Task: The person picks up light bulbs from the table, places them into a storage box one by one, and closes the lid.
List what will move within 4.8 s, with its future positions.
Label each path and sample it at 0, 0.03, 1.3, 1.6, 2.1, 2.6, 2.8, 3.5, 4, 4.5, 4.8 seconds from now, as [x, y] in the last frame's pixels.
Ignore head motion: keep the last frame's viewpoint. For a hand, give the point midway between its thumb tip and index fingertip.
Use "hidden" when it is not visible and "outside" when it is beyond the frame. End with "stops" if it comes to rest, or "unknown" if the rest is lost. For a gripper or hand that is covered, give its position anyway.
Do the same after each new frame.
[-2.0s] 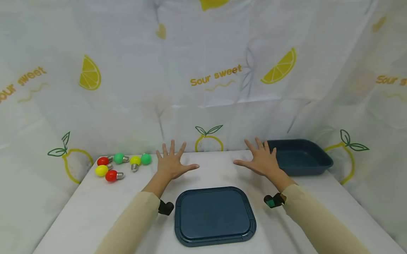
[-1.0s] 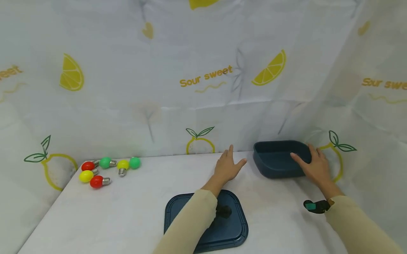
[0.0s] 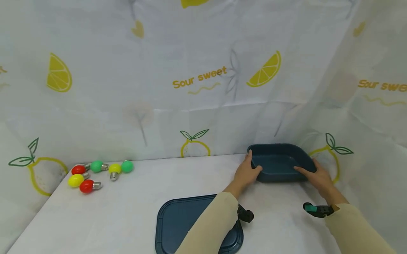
dark blue storage box: [280, 162] [280, 162] [258, 165] [250, 164] [236, 164] [220, 164] [212, 165] [187, 166] stops
left hand: [260, 158] [260, 158] [236, 158] [228, 158] [213, 158] [197, 160] [189, 160] [163, 162] [162, 161] [162, 161] [146, 157]
right hand: [313, 163] [313, 163] [287, 164] [279, 164] [264, 164] [247, 164] [239, 163] [215, 165] [219, 165] stops

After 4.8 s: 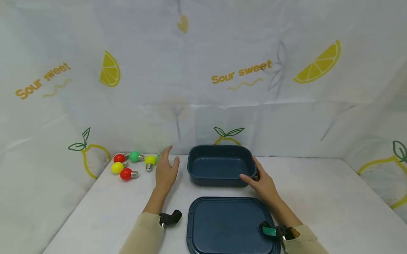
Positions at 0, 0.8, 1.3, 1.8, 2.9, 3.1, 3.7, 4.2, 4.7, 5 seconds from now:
green light bulb: [158, 157] [166, 156] [169, 158] [174, 161] [189, 153] [194, 155] [205, 164] [208, 165] stops
left hand: [179, 152] [173, 154] [176, 155] [181, 159] [197, 152] [203, 154] [215, 164] [218, 166] stops

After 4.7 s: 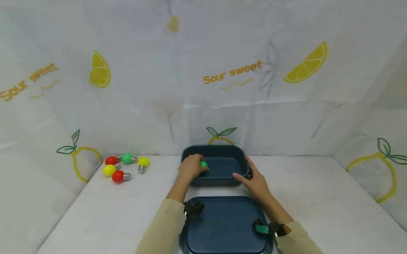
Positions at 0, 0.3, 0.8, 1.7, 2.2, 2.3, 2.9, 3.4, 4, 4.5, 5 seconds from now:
green light bulb: [203, 164] [204, 166] [202, 165] [187, 171] stops
yellow light bulb: [143, 163] [143, 163] [143, 163] [143, 163] [143, 163] [143, 163] [143, 161] [147, 163] [153, 158] [161, 152] [175, 153]
left hand: [212, 166] [213, 168] [214, 162] [179, 150] [155, 150] [154, 152] [149, 159] [154, 161] [160, 156] [169, 150] [183, 151]

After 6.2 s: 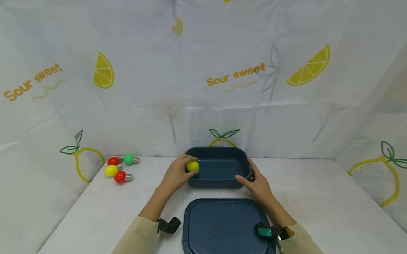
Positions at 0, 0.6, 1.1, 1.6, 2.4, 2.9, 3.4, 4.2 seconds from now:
left hand: [202, 167] [202, 166] [203, 167] [203, 165] [161, 160] [142, 166] [134, 171] [132, 177]

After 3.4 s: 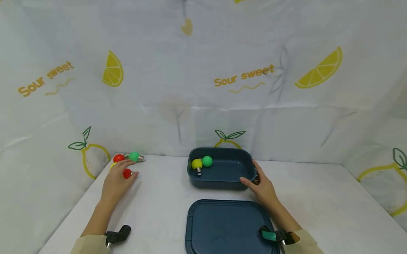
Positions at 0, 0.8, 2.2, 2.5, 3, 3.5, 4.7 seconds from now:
red light bulb: [128, 174] [128, 176] [151, 160] [167, 153] [199, 151] [206, 157] [208, 167]
left hand: [139, 169] [137, 175] [160, 157] [178, 151] [206, 148] [211, 151] [213, 162]

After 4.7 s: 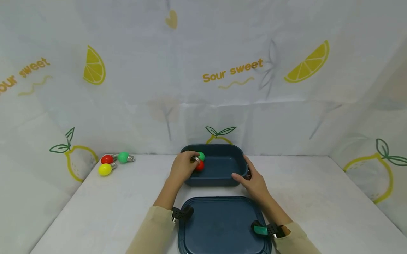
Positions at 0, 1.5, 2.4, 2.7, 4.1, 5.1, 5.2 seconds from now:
left hand: [204, 159] [202, 155] [148, 153] [128, 154] [109, 167] [118, 167] [119, 167]

